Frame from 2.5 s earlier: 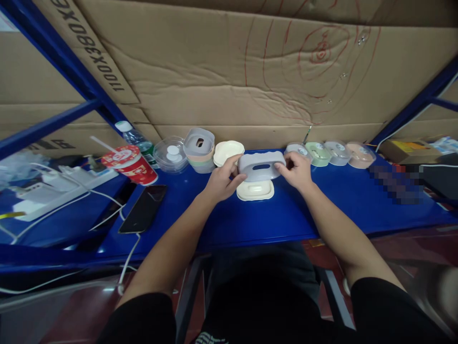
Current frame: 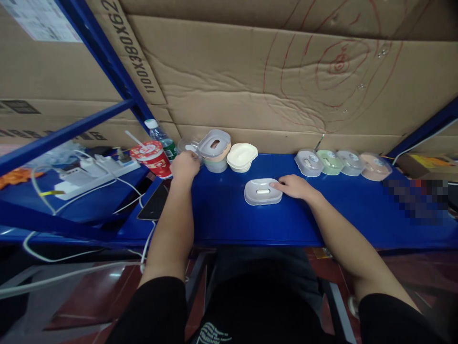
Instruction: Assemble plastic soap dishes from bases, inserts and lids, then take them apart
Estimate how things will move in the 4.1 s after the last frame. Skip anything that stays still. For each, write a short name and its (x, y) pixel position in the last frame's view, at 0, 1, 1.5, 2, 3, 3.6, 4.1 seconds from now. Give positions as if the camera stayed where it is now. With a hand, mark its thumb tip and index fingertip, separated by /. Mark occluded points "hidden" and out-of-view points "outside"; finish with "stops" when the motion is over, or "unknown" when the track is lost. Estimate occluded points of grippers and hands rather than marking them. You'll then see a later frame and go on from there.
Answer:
grey slotted insert: (263, 191) (263, 191) (262, 191) (262, 191) (263, 193) (264, 189) (285, 163)
clear plastic lid: (190, 149) (191, 145) (224, 121) (265, 167) (263, 189) (265, 184) (285, 161)
left hand: (197, 163)/(198, 159) (192, 148)/(188, 146) (223, 146)/(216, 147) (254, 172)/(252, 164) (254, 179)/(252, 185) (254, 175)/(251, 184) (254, 176)/(246, 173)
right hand: (270, 184)/(283, 191) (270, 184)/(283, 191) (276, 172)/(279, 170) (277, 174)/(280, 169) (269, 177)/(279, 192) (266, 191)/(264, 174) (275, 177)/(283, 160)

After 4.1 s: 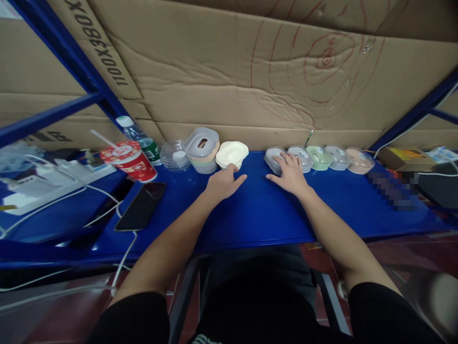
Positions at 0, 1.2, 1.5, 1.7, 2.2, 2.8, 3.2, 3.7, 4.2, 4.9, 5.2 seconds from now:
cream soap dish base: (232, 153) (252, 190) (251, 190) (251, 190) (252, 190) (252, 193) stops
grey slotted insert: (202, 143) (202, 143) (203, 141) (201, 143) (191, 115) (256, 169) (253, 183) (251, 189) stops
clear plastic lid: (175, 154) (175, 154) (175, 154) (175, 154) (175, 154) (175, 154) (175, 154) (175, 154) (205, 152) (243, 150) (259, 169)
left hand: (245, 175)/(236, 172) (243, 191)/(238, 191) (213, 158)/(200, 146) (203, 160)/(193, 155) (203, 149)/(186, 139) (240, 169)/(234, 153) (238, 175)/(235, 177) (221, 160)/(217, 168) unknown
right hand: (266, 175)/(273, 157) (258, 182)/(257, 177) (257, 186)/(255, 180) (257, 185)/(255, 181) (257, 185)/(255, 178) (270, 169)/(271, 174) (262, 176)/(275, 192) (259, 184)/(274, 195) (258, 188)/(273, 194) (267, 170)/(271, 152) (270, 172)/(279, 177)

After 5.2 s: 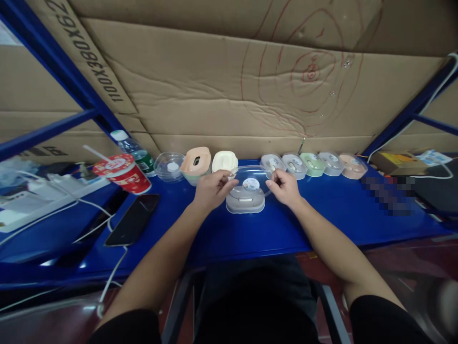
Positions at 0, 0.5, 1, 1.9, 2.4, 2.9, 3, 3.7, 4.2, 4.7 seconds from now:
clear plastic lid: (248, 182) (245, 190) (245, 196) (245, 197) (243, 196) (242, 196) (242, 196) (243, 195) (244, 194) (247, 192)
left hand: (236, 179)/(233, 176) (235, 182)/(235, 189) (235, 187)/(233, 194) (235, 188)/(234, 193) (233, 185)/(230, 191) (234, 185)/(236, 184) (234, 185)/(236, 183) (243, 194)/(239, 183) (244, 197)/(241, 179) (246, 210)/(245, 179)
right hand: (264, 182)/(273, 186) (258, 181)/(270, 192) (255, 185)/(265, 197) (254, 195)/(264, 195) (251, 196)/(254, 188) (249, 197)/(251, 182) (250, 196)/(251, 182) (251, 192)/(253, 181) (253, 184)/(255, 184) (256, 182)/(257, 185)

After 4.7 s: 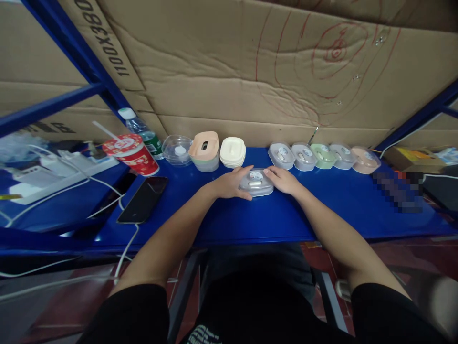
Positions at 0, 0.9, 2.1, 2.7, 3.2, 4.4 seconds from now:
grey slotted insert: (256, 183) (256, 181) (255, 179) (253, 178) (255, 178) (256, 168)
clear plastic lid: (256, 179) (256, 177) (256, 176) (254, 174) (255, 174) (257, 164)
left hand: (253, 197)/(252, 167) (255, 196)/(254, 166) (251, 193)/(253, 167) (249, 191)/(252, 167) (249, 190)/(251, 168) (253, 185)/(254, 165)
right hand: (263, 170)/(263, 174) (267, 167)/(266, 173) (266, 169)/(265, 168) (262, 174)/(263, 161) (260, 183)/(262, 160) (257, 181)/(258, 163)

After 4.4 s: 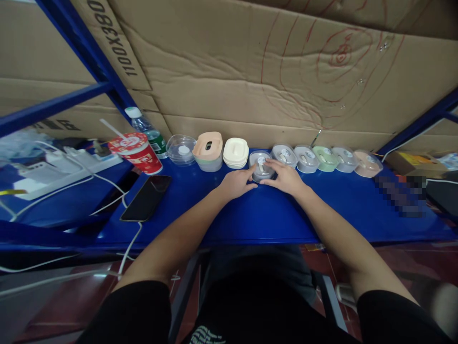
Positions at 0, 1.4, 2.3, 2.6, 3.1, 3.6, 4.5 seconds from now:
grey slotted insert: (262, 168) hidden (268, 156) stops
clear plastic lid: (262, 164) hidden (267, 154) stops
cream soap dish base: (235, 151) (262, 162) (253, 187) stops
pink slotted insert: (208, 145) (208, 145) (210, 142) (211, 141) (249, 148) (258, 169) (254, 185)
left hand: (256, 186)/(257, 166) (251, 180)/(251, 177) (216, 159)/(212, 155) (215, 155)/(210, 149) (240, 158)/(232, 147) (240, 162)/(240, 161) (242, 178)/(239, 179)
right hand: (260, 182)/(262, 164) (282, 158)/(279, 152) (263, 199)/(266, 190) (263, 199)/(266, 190) (265, 176)/(270, 157) (275, 167)/(282, 179) (263, 183)/(274, 192)

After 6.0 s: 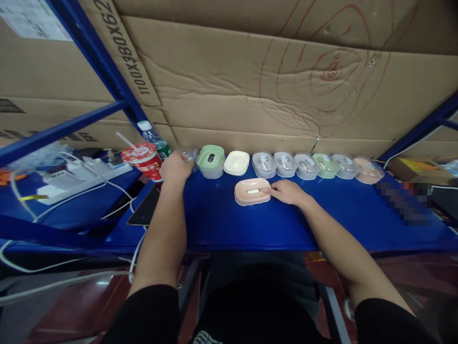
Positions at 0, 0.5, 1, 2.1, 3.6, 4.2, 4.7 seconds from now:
pink slotted insert: (253, 191) (253, 191) (252, 191) (253, 193) (283, 181) (294, 191) (294, 191)
clear plastic lid: (188, 156) (186, 156) (185, 141) (253, 182) (283, 179) (294, 187) (294, 187)
left hand: (194, 163)/(186, 160) (193, 164)/(192, 166) (190, 151)/(185, 149) (243, 172)/(243, 179) (257, 186)/(260, 190) (233, 164)/(233, 161) (245, 182)/(245, 169)
right hand: (262, 189)/(274, 197) (262, 189)/(275, 197) (262, 189)/(274, 197) (268, 174)/(273, 190) (254, 194)/(257, 189) (247, 208)/(254, 207) (270, 181)/(282, 190)

